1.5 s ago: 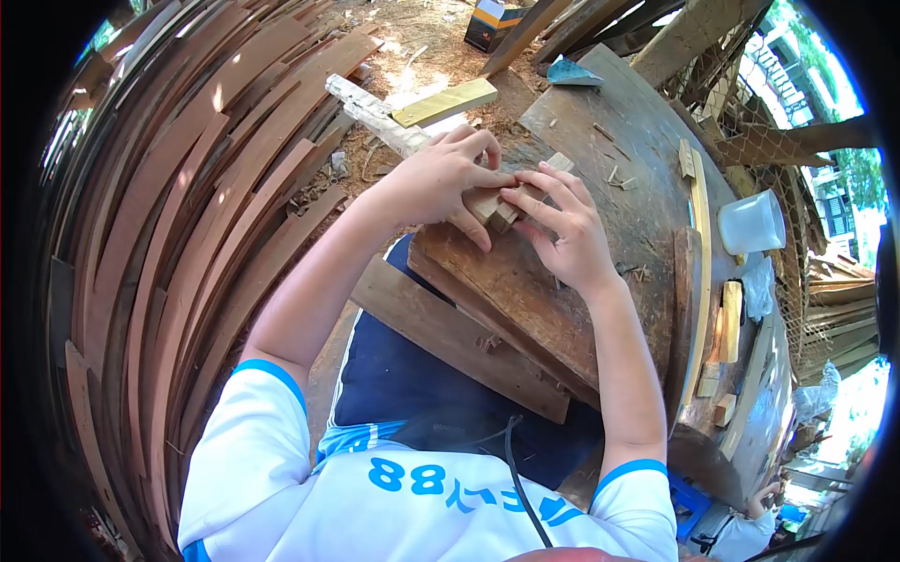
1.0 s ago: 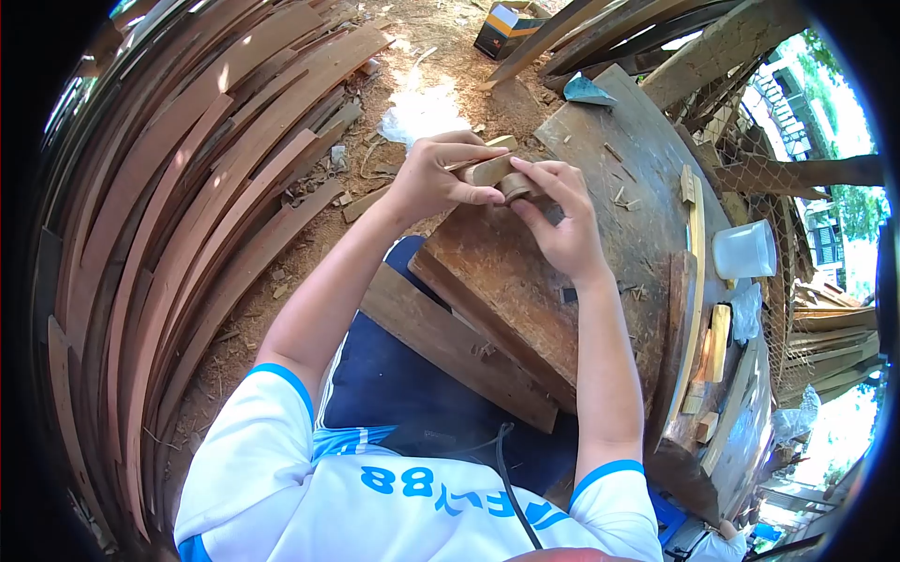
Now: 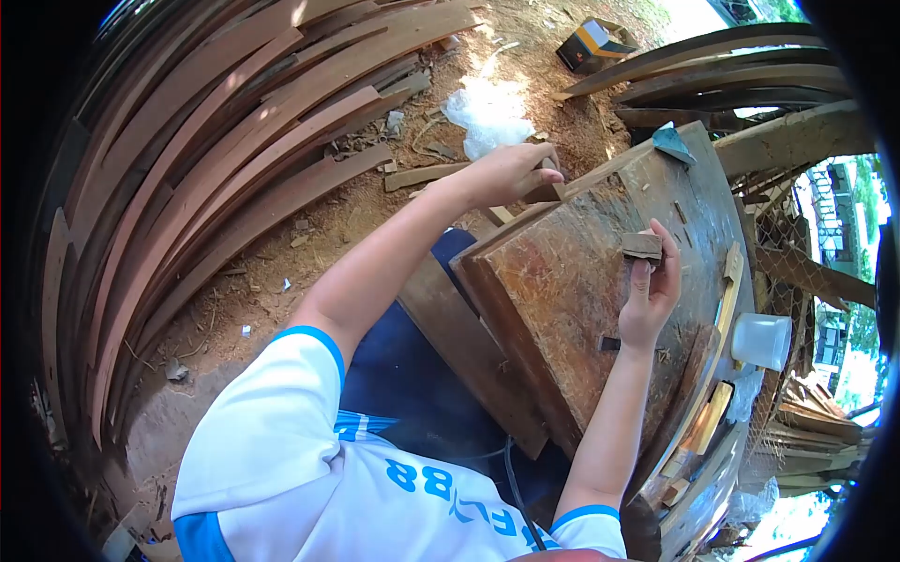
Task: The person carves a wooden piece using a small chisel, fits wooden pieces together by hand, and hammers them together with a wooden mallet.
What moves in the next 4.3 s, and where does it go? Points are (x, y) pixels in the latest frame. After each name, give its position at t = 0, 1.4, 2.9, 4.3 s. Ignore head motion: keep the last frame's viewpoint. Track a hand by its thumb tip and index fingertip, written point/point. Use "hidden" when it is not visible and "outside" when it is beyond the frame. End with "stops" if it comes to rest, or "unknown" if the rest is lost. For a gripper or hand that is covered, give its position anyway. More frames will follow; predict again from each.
short notched wooden block: (641, 246) (660, 226) (653, 451) (667, 479)
long wooden piece with attached yellow slat: (537, 188) (469, 151) (601, 433) (626, 487)
left hand: (559, 178)/(550, 168) (494, 113)/(486, 121) (652, 516)/(661, 451) (624, 514)/(670, 415)
right hand: (635, 258)/(652, 224) (645, 235)/(672, 231) (637, 451)/(659, 450) (634, 509)/(684, 489)

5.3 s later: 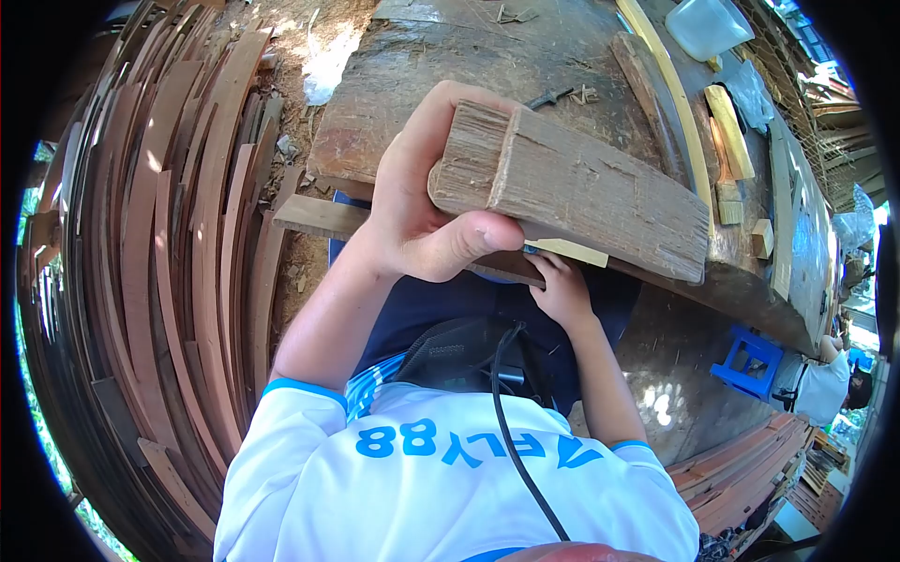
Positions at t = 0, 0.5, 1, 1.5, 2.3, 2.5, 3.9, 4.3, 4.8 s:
short notched wooden block: (577, 190) (577, 193) (608, 17) hidden (606, 116) (604, 114) (596, 99) (596, 100) (608, 94)
long wooden piece with attached yellow slat: (560, 249) (574, 259) (491, 166) hidden (471, 37) (484, 66) stops
small metal nail: hidden hidden hidden hidden hidden hidden (610, 144) (604, 140) (632, 149)
flat brown wooden plank: (422, 246) (413, 249) (471, 259) (485, 256) (517, 249) stops
left hand: (513, 288)/(506, 104) (518, 307)/(491, 96) (190, 235)/outside unknown
right hand: (529, 284)/(528, 253) (500, 305)/(522, 237) (544, 313)/(571, 256) (610, 277)/(612, 269) (597, 149)/(605, 117) (600, 146)/(606, 117) (607, 172)/(613, 155) (601, 172)/(606, 159) (622, 158)/(623, 152)

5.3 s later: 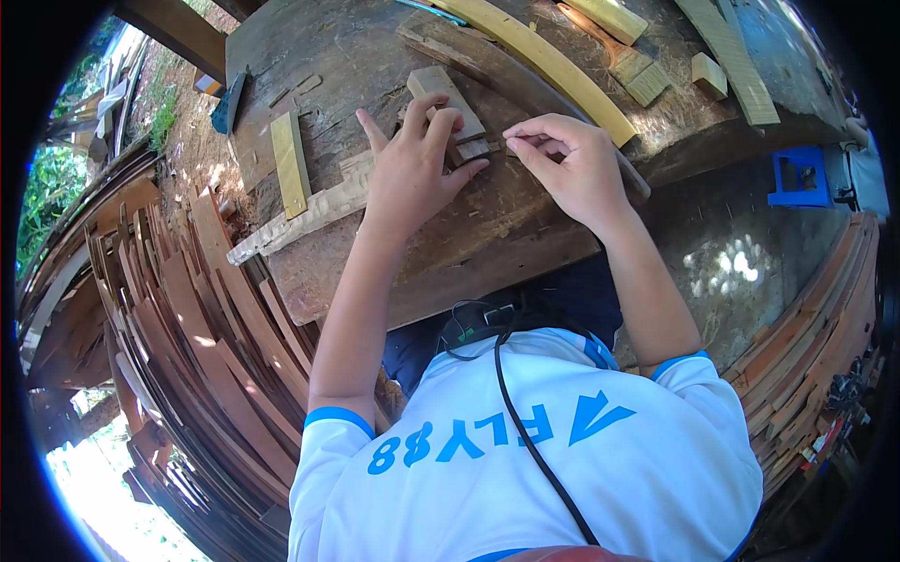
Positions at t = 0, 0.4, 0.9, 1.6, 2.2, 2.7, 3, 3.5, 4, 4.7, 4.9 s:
dark wooden club mallet: (527, 93) (527, 93) (527, 93) (527, 93) (527, 93) (518, 87) (530, 106) (546, 197) (547, 202) (530, 216) (535, 211)
small metal nail: (499, 138) (472, 139) (452, 149) (454, 145) (457, 139) (461, 141) (461, 142) (461, 145) (458, 142) (458, 148) (458, 149)
left hand: (479, 159)/(453, 128) (456, 162)/(445, 116) (454, 158)/(436, 98) (455, 154)/(440, 104) (457, 151)/(444, 120) (458, 149)/(441, 125) (458, 153)/(427, 119) (460, 152)/(427, 126) (454, 150)/(438, 119) (451, 158)/(422, 115) (453, 155)/(423, 119)
right hand: (514, 144)/(510, 134) (483, 145)/(484, 136) (463, 154)/(464, 145) (463, 151)/(464, 141) (465, 140)/(463, 129) (517, 97)/(528, 56) (539, 143)/(556, 99) (530, 220)/(525, 129) (525, 228)/(531, 133) (514, 240)/(505, 152) (512, 238)/(510, 150)

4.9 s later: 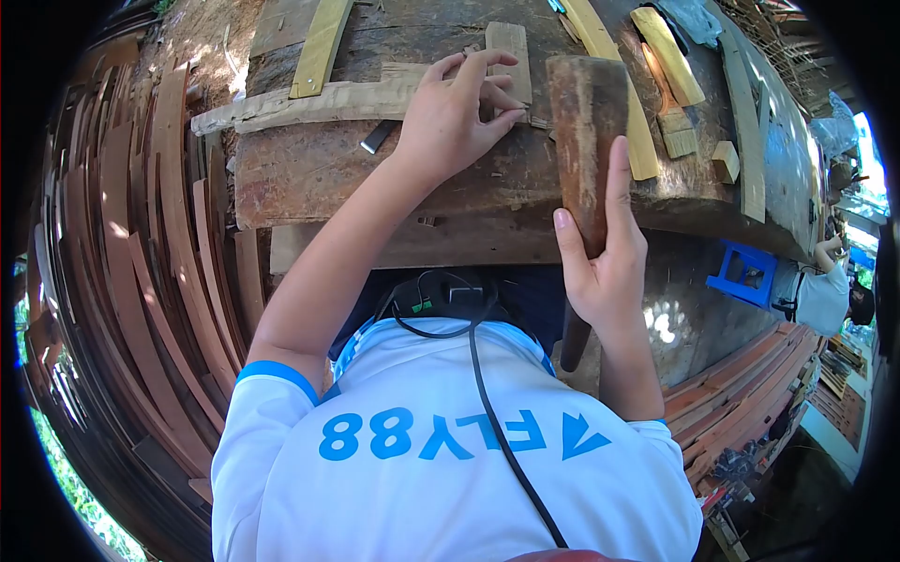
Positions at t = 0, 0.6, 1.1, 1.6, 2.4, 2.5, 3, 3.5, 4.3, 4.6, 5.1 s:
dark wooden club mallet: (585, 197) (582, 199) (589, 194) (588, 200) (583, 187) (582, 186) (582, 187) (582, 186) (581, 186) (560, 190) (560, 201)
small metal nail: (526, 108) (525, 108) hidden hidden (501, 153) (500, 154) (496, 156) (506, 135) (522, 103) stops
left hand: (512, 111)/(514, 63) (509, 112)/(509, 73) (511, 112)/(510, 80) (492, 95)/(508, 74) (493, 163)/(478, 159) (487, 162)/(476, 158) (486, 157)/(482, 145) (499, 167)/(495, 155) (512, 107)/(512, 100) (507, 109)/(509, 103) (503, 110)/(502, 105)
right hand: (556, 211)/(608, 133) (553, 212)/(604, 137) (566, 204)/(609, 136) (566, 197)/(604, 132) (559, 194)/(599, 130) (559, 194)/(599, 130) (558, 196)/(602, 131) (559, 195)/(601, 130) (560, 194)/(605, 131) (542, 207)/(582, 130) (538, 213)/(588, 139)

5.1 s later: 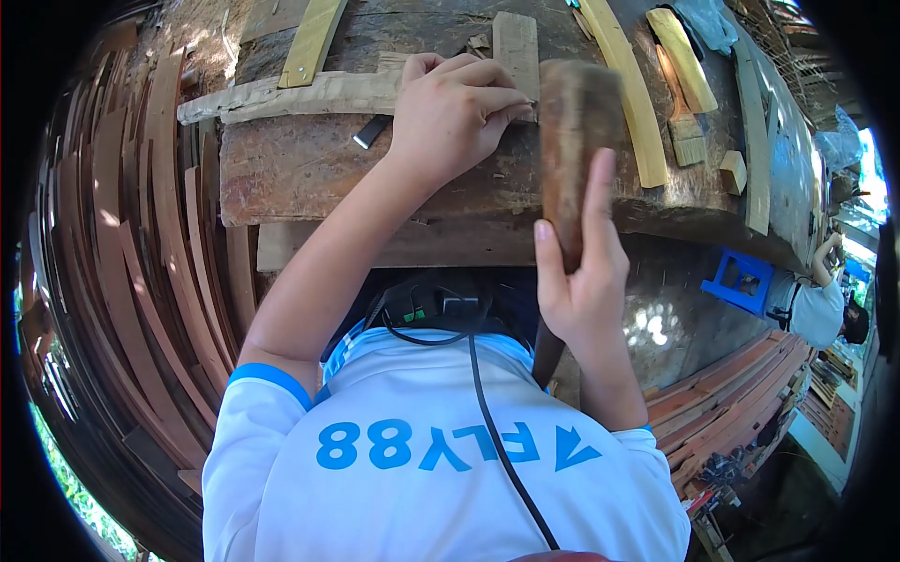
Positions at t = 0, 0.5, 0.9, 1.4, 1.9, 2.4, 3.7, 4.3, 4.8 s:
short notched wooden block: (516, 59) (516, 59) (516, 59) (538, 59) stops
dark wooden club mallet: (568, 211) (586, 206) (593, 214) (621, 181) (612, 159) (607, 173) (607, 175) (571, 163) (586, 164)
small metal nail: (533, 104) (532, 105) (550, 88) (571, 69) (571, 69) (571, 69) (571, 69) hidden hidden
left hand: (510, 107)/(509, 102) (516, 110)/(512, 101) (488, 64)/(536, 47) (522, 59)/(522, 23) (510, 62)/(499, 42) (511, 60)/(509, 31) (507, 68)/(502, 42) (514, 65)/(508, 35) (514, 58)/(511, 32)
right hand: (543, 223)/(603, 146) (568, 210)/(616, 141) (577, 208)/(623, 148) (605, 179)/(661, 123) (580, 139)/(634, 80) (578, 116)/(644, 71) (575, 132)/(637, 81) (569, 127)/(616, 63) (569, 142)/(615, 81)

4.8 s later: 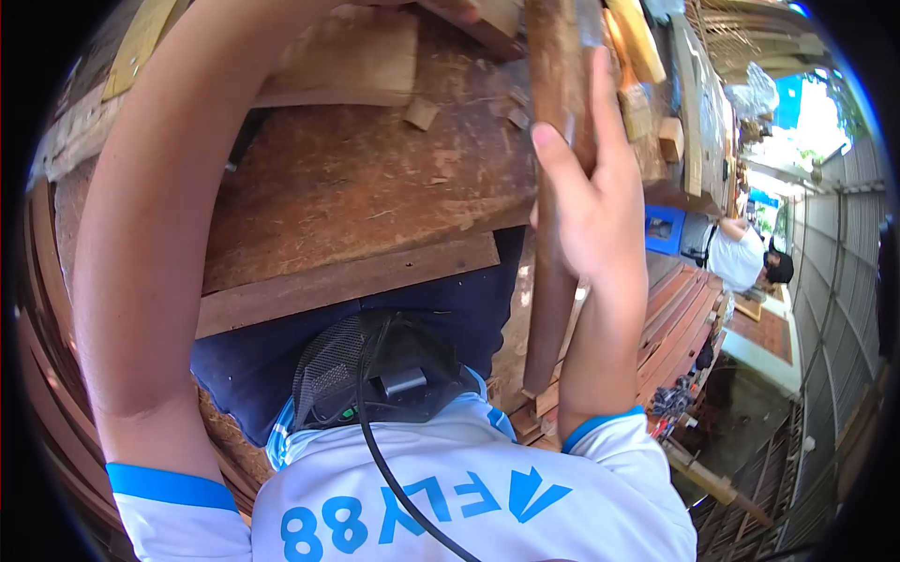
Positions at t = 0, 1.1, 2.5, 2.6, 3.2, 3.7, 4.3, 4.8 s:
short notched wooden block: (489, 22) (506, 21) (499, 19) (499, 17) outside outside outside outside
dark wooden club mallet: (562, 162) (650, 196) (585, 181) (586, 162) (574, 159) (560, 119) (586, 120) (580, 117)
left hand: (462, 11)/outside (472, 16)/outside (466, 21)/outside (473, 18)/outside outside outside outside outside
right hand: (540, 132)/(603, 53) (689, 117)/(732, 68) (612, 126)/(653, 80) (629, 116)/(659, 76) (615, 103)/(633, 67) (523, 76)/(591, 19) (569, 88)/(604, 44) (564, 65)/(607, 4)

